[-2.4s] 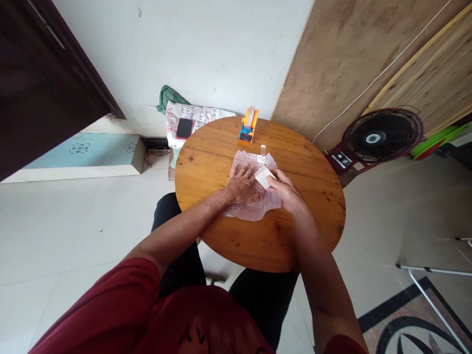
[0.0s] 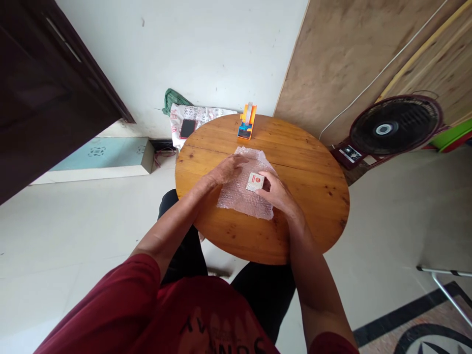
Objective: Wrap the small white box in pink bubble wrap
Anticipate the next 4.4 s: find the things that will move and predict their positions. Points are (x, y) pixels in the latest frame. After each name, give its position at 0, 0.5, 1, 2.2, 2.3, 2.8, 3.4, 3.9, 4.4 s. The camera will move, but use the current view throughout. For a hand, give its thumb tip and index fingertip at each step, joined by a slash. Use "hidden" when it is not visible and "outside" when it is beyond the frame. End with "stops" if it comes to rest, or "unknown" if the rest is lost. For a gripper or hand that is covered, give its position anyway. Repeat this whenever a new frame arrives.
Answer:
pink bubble wrap sheet: (246, 185) (250, 182) (257, 175) (257, 173) (257, 173) (257, 173) (256, 171) (253, 171) (250, 171)
left hand: (240, 168)/(250, 164) (241, 215)/(242, 209) (248, 190)/(248, 192) (259, 179)/(250, 178) (259, 179)/(250, 178) (258, 178)/(253, 174) (256, 179)/(254, 174) (250, 177)/(245, 175) (242, 176)/(234, 175)
right hand: (258, 191)/(255, 174) (271, 186)/(266, 171) unknown

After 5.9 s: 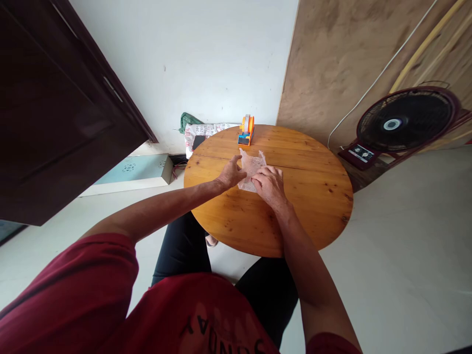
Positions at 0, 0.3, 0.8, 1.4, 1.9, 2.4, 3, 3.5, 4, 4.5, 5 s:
left hand: (244, 176)/(242, 158) (250, 176)/(248, 164) (246, 178)/(245, 179) (247, 184)/(253, 181) (251, 185)/(254, 184) stops
right hand: (253, 178)/(250, 182) (252, 178)/(250, 180) (252, 179)/(251, 182) (254, 180)/(251, 181) (260, 181)/(257, 176) (266, 180)/(267, 182) (263, 181)/(266, 185) (262, 182)/(268, 188) (262, 178)/(273, 170) (259, 173)/(273, 160) (257, 182)/(262, 171)

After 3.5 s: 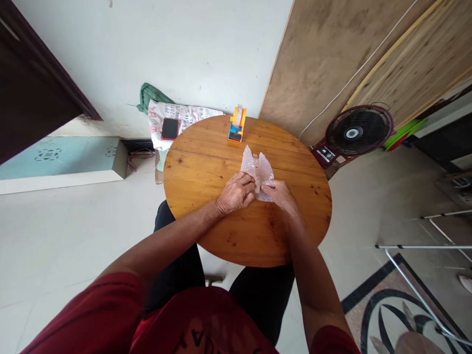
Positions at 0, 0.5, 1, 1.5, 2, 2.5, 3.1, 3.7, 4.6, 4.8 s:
pink bubble wrap sheet: (258, 176) (258, 174) (254, 172) (252, 171) (253, 171) (252, 169) (253, 174) stops
left hand: (253, 191)/(256, 191) (254, 191)/(257, 191) (254, 192)/(258, 191) (252, 192)/(256, 191) (252, 192)/(253, 191) (255, 186)/(248, 187) (254, 187)/(247, 187) (253, 188)/(250, 185) stops
right hand: (261, 186)/(267, 193) (262, 183)/(269, 173) (260, 178)/(272, 162) (261, 189)/(263, 175) (259, 188)/(257, 175) (253, 190)/(253, 170) (263, 183)/(260, 170) (264, 174)/(250, 170) (261, 173)/(254, 173) (259, 172)/(252, 173)

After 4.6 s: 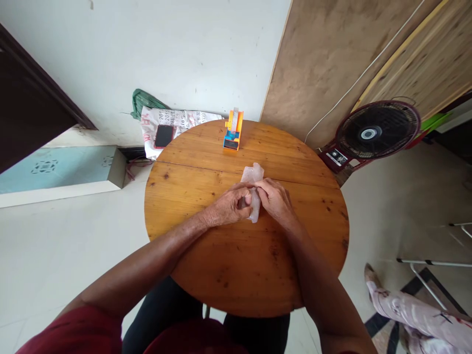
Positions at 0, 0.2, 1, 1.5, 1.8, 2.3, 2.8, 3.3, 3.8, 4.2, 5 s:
right hand: (260, 188)/(252, 188) (258, 188)/(250, 187) (259, 190)/(251, 183) (264, 180)/(259, 179) (272, 172)/(270, 169) (257, 158)/(257, 166) (253, 166)/(255, 169) (257, 164)/(261, 171) (258, 160)/(261, 169) (254, 171)/(255, 174) (251, 177)/(254, 176)

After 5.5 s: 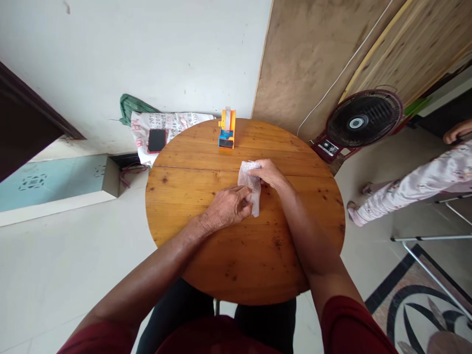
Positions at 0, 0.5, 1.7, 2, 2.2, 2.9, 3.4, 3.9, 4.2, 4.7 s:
pink bubble wrap sheet: (250, 186) (252, 183) (251, 186) (249, 181) (248, 181) (247, 193) (245, 201) (244, 206) stops
left hand: (248, 205)/(249, 202) (247, 204)/(248, 202) (247, 202)/(246, 193) (247, 201)/(253, 188) (247, 200)/(248, 192) (246, 199)/(242, 183) (242, 201)/(243, 192) (234, 208)/(244, 195) (230, 213)/(242, 194) (231, 206)/(238, 199)

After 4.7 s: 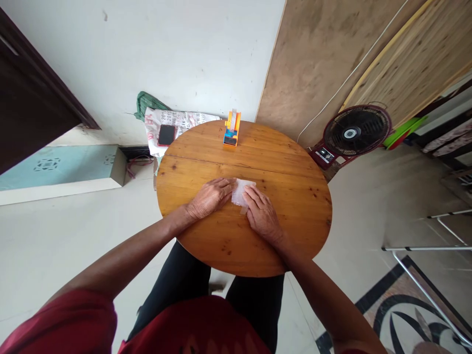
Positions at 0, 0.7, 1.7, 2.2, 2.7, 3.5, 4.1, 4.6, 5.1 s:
pink bubble wrap sheet: (242, 193) (240, 196) (248, 183) (250, 183) (248, 183) (248, 187) stops
left hand: (232, 193)/(238, 188) (238, 201)/(252, 183) (252, 183)/(255, 180) (255, 186)/(258, 178) (253, 184)/(257, 178) (254, 190)/(255, 185) (256, 192)/(255, 188) (255, 188)/(253, 185) (253, 181)/(252, 181)
right hand: (250, 208)/(239, 193) (249, 209)/(239, 194) (248, 188)/(252, 168) (253, 184)/(258, 165) (253, 183)/(256, 168) (259, 177)/(258, 173) (261, 177)/(258, 178) (257, 181)/(252, 183) (256, 183)/(250, 184)

